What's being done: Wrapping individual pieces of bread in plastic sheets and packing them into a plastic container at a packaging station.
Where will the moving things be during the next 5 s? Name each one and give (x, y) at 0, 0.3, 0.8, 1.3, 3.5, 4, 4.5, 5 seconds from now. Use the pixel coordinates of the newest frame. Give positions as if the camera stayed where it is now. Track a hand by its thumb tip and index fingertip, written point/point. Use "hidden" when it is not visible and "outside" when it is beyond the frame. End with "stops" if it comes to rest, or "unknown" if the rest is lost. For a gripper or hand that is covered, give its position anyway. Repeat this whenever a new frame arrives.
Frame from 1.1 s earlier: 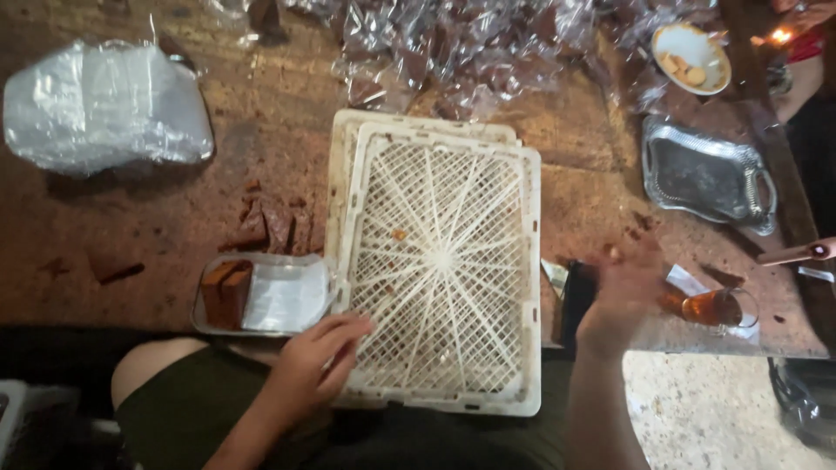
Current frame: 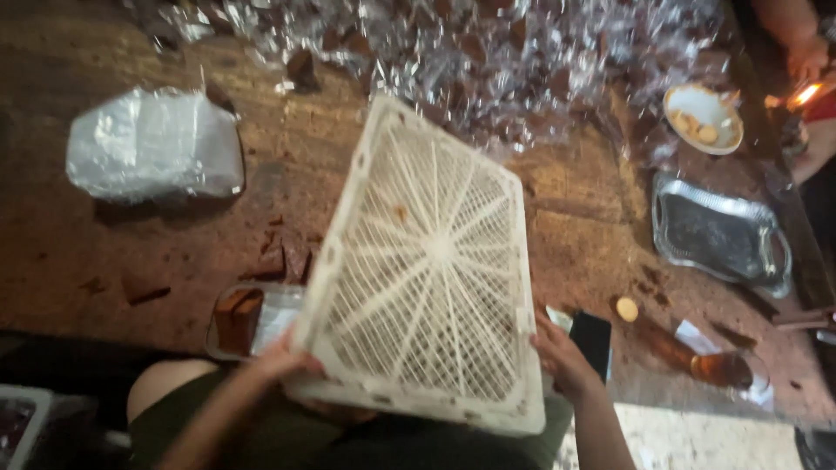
stack of white plastic lattice trays: (431, 261) (381, 229) (393, 133) (473, 54) hidden (504, 184) (476, 202) (449, 243)
left hand: (326, 371)/(323, 330) (287, 340)/(251, 248) (338, 155)/(330, 168) (451, 51)/(449, 58) unknown
right hand: (534, 331)/(528, 312) (472, 273)/(473, 253) (514, 302)/(523, 295) (497, 337)/(511, 325) (507, 321)/(509, 315) (548, 334)/(507, 318) (575, 309)/(572, 295) (526, 346)/(545, 321)

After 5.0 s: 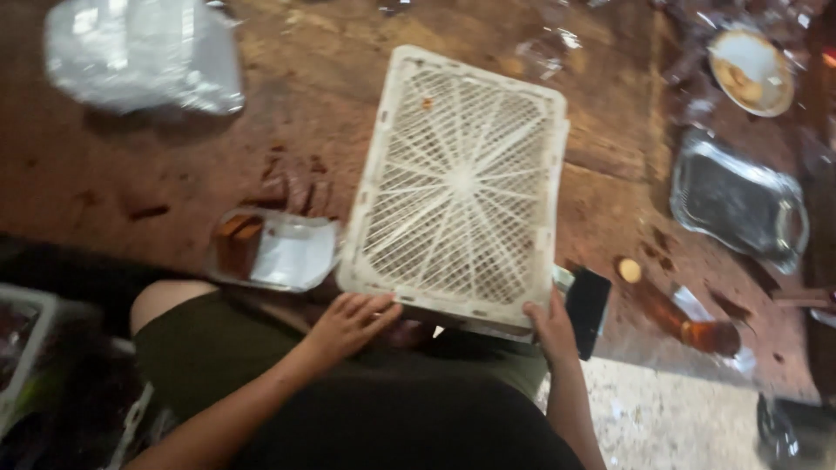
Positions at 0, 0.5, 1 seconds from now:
left hand: (382, 329)/(401, 312) (201, 304)/(189, 314) (96, 255)/(110, 249)
right hand: (525, 300)/(546, 277) (531, 296)/(548, 275) (545, 303)/(553, 284)

